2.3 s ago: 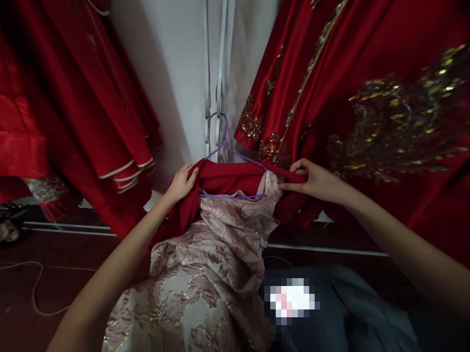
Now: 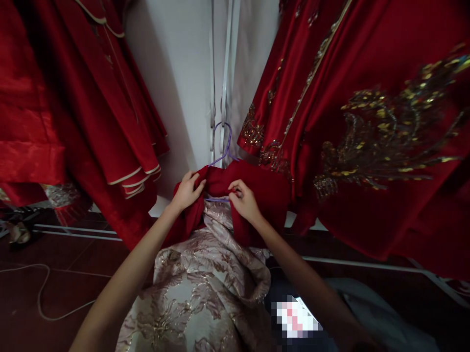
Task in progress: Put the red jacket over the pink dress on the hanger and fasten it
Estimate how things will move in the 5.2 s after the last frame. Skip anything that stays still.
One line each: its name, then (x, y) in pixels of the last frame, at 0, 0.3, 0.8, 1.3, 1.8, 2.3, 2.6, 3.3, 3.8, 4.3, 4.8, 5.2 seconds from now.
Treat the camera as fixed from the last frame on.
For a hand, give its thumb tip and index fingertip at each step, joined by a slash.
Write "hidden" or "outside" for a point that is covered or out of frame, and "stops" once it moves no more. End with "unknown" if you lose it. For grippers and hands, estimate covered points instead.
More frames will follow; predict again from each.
red jacket with flower clasps: (229, 186) (230, 189) (229, 199) (228, 199) (228, 199) (229, 197) (229, 197) (228, 196) (228, 200) (227, 201) stops
left hand: (206, 183)/(204, 183) (202, 191)/(199, 185) (223, 210)/(219, 201) (220, 210)/(222, 205) (227, 210)/(229, 207) (231, 208)/(230, 206) (231, 207)/(231, 206) (231, 209)/(233, 201) (243, 236)/(245, 229) (221, 223)/(227, 214) (221, 223)/(220, 220) (211, 222)/(211, 216)
right hand: (233, 194)/(232, 190) (234, 198)/(233, 195) (232, 203)/(229, 196) (230, 207)/(229, 202) (233, 205)/(227, 200) (234, 206)/(232, 195) (234, 206)/(232, 195) (233, 229)/(235, 221) (288, 211)/(284, 216) (242, 229)/(231, 232) (226, 231)/(226, 225) (216, 229)/(221, 219)

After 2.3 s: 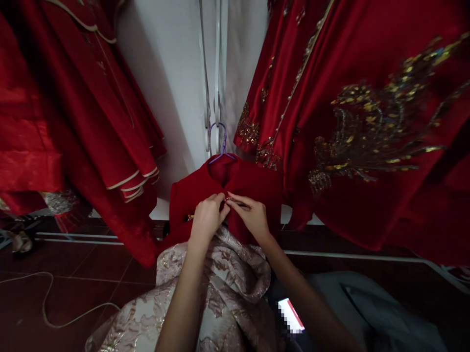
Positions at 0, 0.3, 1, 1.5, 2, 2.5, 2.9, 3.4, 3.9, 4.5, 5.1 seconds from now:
left hand: (229, 206)/(228, 205) (229, 206)/(229, 204) (230, 208)/(231, 200) (243, 233)/(245, 227) (220, 222)/(225, 213) (220, 222)/(219, 219) (210, 221)/(210, 215) (199, 217)/(192, 212) stops
right hand: (231, 204)/(229, 194) (231, 205)/(230, 194) (232, 228)/(235, 219) (285, 207)/(282, 212) (240, 227)/(230, 230) (225, 229)/(225, 224) (215, 228)/(220, 218) (224, 227)/(223, 221) (203, 211)/(201, 209) stops

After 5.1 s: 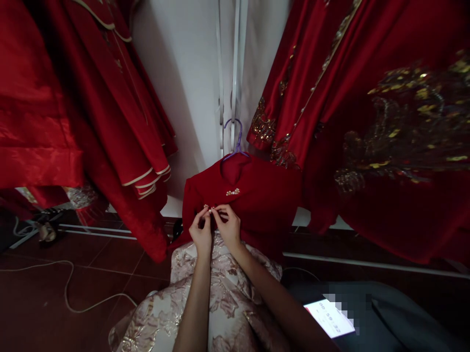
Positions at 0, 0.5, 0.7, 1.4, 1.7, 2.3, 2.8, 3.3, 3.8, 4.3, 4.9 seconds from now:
left hand: (210, 215)/(206, 209) (209, 216)/(203, 208) (207, 223)/(201, 219) (189, 230)/(194, 221) (220, 263)/(223, 249) (214, 242)/(210, 232) (218, 241)/(212, 234) (223, 237)/(220, 234) (218, 239)/(217, 235) (220, 237)/(220, 237) (222, 230)/(221, 229)
right hand: (216, 212)/(215, 211) (221, 214)/(217, 210) (233, 229)/(232, 224) (248, 241)/(252, 235) (250, 229)/(257, 223) (218, 240)/(213, 236) (224, 242)/(217, 226) (225, 234)/(223, 224) (225, 238)/(222, 229) (231, 236)/(229, 231) (227, 232)/(228, 231)

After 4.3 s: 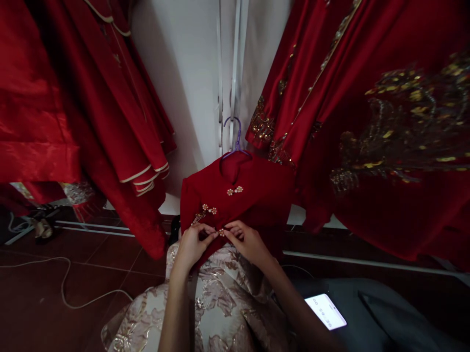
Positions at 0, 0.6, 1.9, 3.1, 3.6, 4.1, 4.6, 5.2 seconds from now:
red jacket with flower clasps: (236, 203) (236, 202) (235, 203) (241, 203) (241, 181) (231, 182) (190, 230) (190, 230)
pink brocade dress: (217, 295) (217, 295) (217, 295) (217, 295) (217, 295) (217, 295) (240, 271) (235, 273)
left hand: (217, 234)/(217, 234) (219, 227)/(218, 226) (212, 210)/(212, 208) (238, 189)/(238, 189) (204, 185)/(199, 170) (182, 185)/(185, 181) (201, 177)/(205, 174) (198, 196)/(196, 203)
right hand: (227, 233)/(226, 228) (224, 229)/(224, 228) (227, 231)/(226, 230) (235, 228)/(236, 227) (247, 175)/(264, 173) (271, 176)/(285, 183) (281, 174)/(278, 175) (292, 201)/(289, 202)

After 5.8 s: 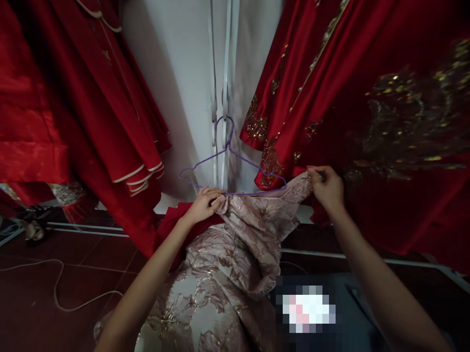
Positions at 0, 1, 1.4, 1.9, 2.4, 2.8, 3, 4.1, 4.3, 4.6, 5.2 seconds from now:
red jacket with flower clasps: (180, 230) (180, 230) (180, 230) (180, 230) (179, 230) (195, 208) (195, 207) (199, 189) (212, 181) (219, 178) (234, 183)
pink brocade dress: (226, 274) (229, 265) (231, 263) (229, 267) (229, 267) (232, 276) (230, 277) (225, 283) (220, 279) (209, 266) (221, 281)
left hand: (224, 200)/(224, 206) (186, 195)/(188, 197) (187, 193)/(188, 195) (193, 174)/(202, 181) (182, 202)/(180, 204) (211, 158)/(209, 164) (212, 160)/(208, 165) (206, 169)/(206, 174) (204, 168)/(202, 175) (204, 169)/(200, 176) (210, 176)/(204, 179)
right hand: (310, 171)/(309, 171) (282, 157)/(281, 159) (282, 158)/(282, 160) (277, 160)/(279, 164) (276, 160)/(278, 164) (269, 171)/(275, 176) (263, 169)/(272, 180) (238, 180)/(237, 171) (272, 164)/(267, 158) (296, 167)/(296, 163) (235, 188)/(239, 193)

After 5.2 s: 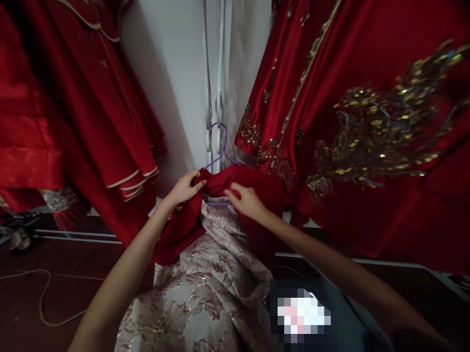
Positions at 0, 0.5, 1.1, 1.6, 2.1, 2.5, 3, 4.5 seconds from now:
red jacket with flower clasps: (226, 188) (227, 187) (227, 198) (227, 199) (229, 197) (228, 196) (227, 200) (225, 202)
left hand: (205, 181)/(199, 184) (202, 200)/(200, 195) (216, 211)/(211, 206) (219, 213)/(220, 210) (222, 211)/(220, 211) (223, 210)/(227, 210) (200, 219)/(195, 211) (198, 217)/(196, 213)
right hand: (229, 192)/(234, 197) (233, 207)/(233, 201) (227, 211)/(224, 205) (225, 207)/(223, 202) (225, 208)/(224, 200) (227, 211)/(224, 195) (253, 234)/(256, 225) (203, 212)/(200, 209)

